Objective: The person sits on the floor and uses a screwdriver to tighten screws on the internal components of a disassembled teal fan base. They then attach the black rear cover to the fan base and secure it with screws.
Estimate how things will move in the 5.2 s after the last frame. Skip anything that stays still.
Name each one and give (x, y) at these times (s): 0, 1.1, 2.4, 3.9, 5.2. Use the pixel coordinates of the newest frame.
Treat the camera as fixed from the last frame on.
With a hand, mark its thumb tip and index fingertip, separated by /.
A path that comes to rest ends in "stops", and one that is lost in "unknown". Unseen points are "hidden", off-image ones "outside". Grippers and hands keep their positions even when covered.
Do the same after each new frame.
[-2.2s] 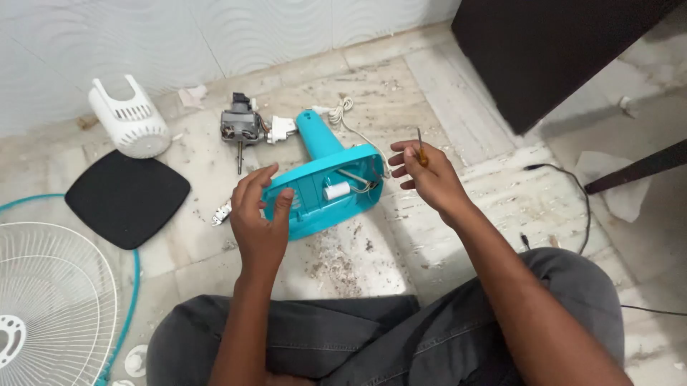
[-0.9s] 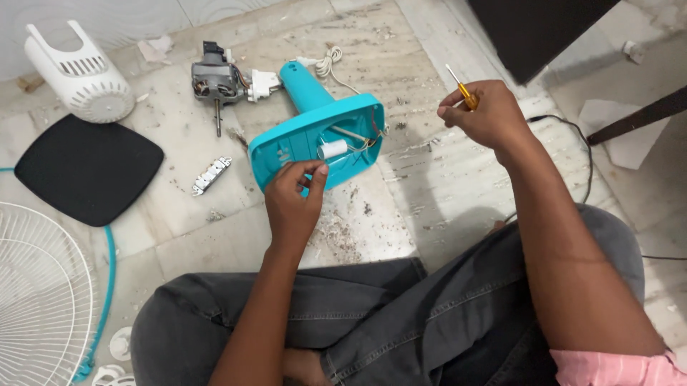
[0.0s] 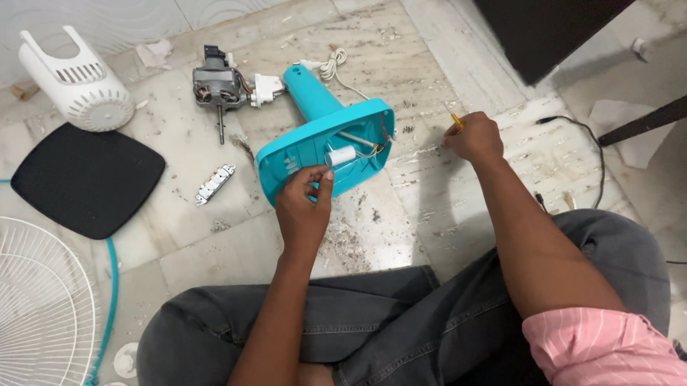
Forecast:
yellow-handled screwdriver: (455, 119) (464, 123) (412, 137) (367, 137) (368, 142)
left hand: (332, 173)/(326, 169) (329, 172)/(324, 167) (343, 166)/(331, 153) (339, 161)/(328, 137) (340, 154)/(332, 148)
right hand: (446, 143)/(450, 140) (449, 152)/(456, 148) (403, 156)/(402, 156) (343, 148)/(344, 147) (351, 150)/(350, 148)

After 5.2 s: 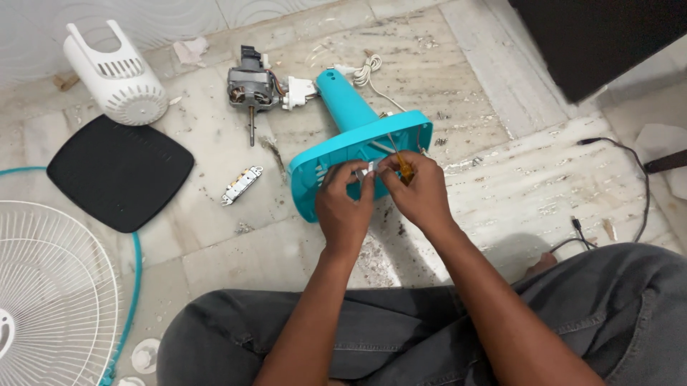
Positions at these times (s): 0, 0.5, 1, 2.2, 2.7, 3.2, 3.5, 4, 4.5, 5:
yellow-handled screwdriver: (401, 162) (507, 129) (502, 156) (212, 221) (217, 225) (262, 225) (412, 180) (408, 156) (401, 150) (388, 157)
left hand: (372, 173)/(365, 166) (368, 176)/(360, 168) (367, 177)/(359, 169) (364, 177)/(357, 165) (362, 176)/(356, 165) (358, 174)/(348, 164) (363, 172)/(356, 163) (362, 169)/(355, 159) stops
right hand: (384, 169)/(382, 166) (479, 152)/(478, 149) (481, 177)/(492, 177) (238, 229)/(233, 222) (239, 227)/(238, 227) (254, 238)/(254, 230) (377, 195)/(380, 188) (375, 167)/(378, 165) (369, 165)/(372, 159) (365, 164)/(369, 160)

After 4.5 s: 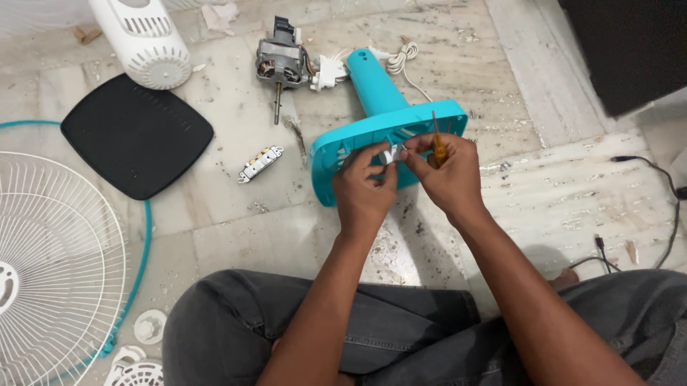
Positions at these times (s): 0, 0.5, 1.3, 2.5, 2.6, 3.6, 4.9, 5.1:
yellow-handled screwdriver: (438, 143) (423, 148) (425, 146) (426, 144) (426, 144) (430, 155) (426, 180) (426, 180)
white cylindrical capacitor: (394, 154) (389, 154) (391, 153) (388, 153) (389, 152) (405, 150) stops
left hand: (393, 162)/(386, 143) (393, 160)/(387, 142) (395, 159)/(390, 141) (394, 160)/(390, 129) (395, 160)/(389, 129) (395, 151)/(394, 136) stops
right hand: (402, 154)/(406, 148) (397, 153)/(403, 149) (399, 149)/(403, 146) (397, 145)/(403, 143) (396, 146)/(403, 143) (421, 174)/(428, 161) (428, 194)/(435, 183) (429, 193)/(436, 181)

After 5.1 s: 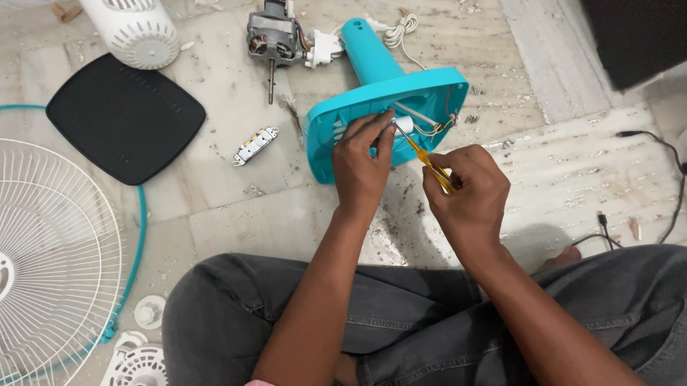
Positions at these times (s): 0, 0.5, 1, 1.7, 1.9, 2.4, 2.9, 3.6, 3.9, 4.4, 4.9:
right hand: (426, 171)/(433, 158) (427, 169)/(437, 149) (432, 156)/(437, 150) (425, 158)/(437, 153) (428, 161)/(434, 146) (424, 164)/(430, 154) (425, 160)/(433, 138) (422, 159)/(429, 152) (422, 159)/(428, 151) (421, 155)/(433, 144) (415, 163)/(424, 156)

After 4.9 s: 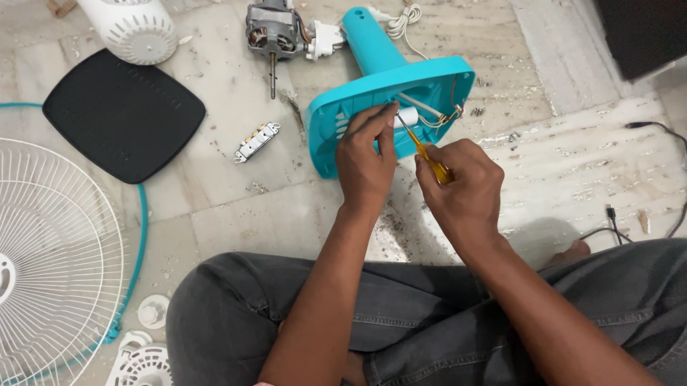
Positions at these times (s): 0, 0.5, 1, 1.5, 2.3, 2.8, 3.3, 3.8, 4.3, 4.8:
left hand: (389, 119)/(395, 102) (392, 119)/(396, 101) (396, 125)/(371, 71) (392, 122)/(373, 69) (388, 121)/(371, 69) (390, 122)/(373, 74) stops
right hand: (420, 157)/(429, 149) (426, 147)/(423, 151) (420, 151)/(430, 139) (431, 144)/(430, 143) (419, 160)/(421, 140) (420, 162)/(423, 141) (414, 156)/(419, 145) (415, 158)/(428, 152) (424, 145)/(426, 160) (410, 156)/(416, 160)

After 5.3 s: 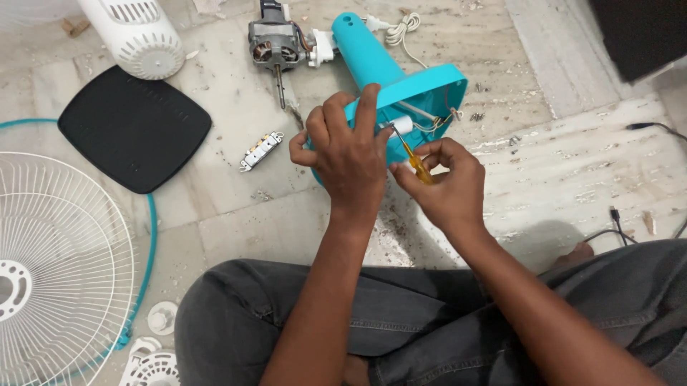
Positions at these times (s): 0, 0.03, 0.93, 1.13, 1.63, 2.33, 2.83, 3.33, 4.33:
left hand: (388, 130)/(373, 91) (388, 130)/(373, 92) (383, 127)/(370, 89) (383, 121)/(369, 88) (376, 114)/(368, 89) (375, 118)/(369, 90) stops
right hand: (403, 162)/(413, 159) (402, 163)/(413, 157) (413, 156)/(418, 146) (409, 162)/(414, 147) (411, 151)/(398, 158) (413, 148)/(399, 164) (406, 153)/(403, 158) (413, 143)/(400, 152) (407, 143)/(398, 149)

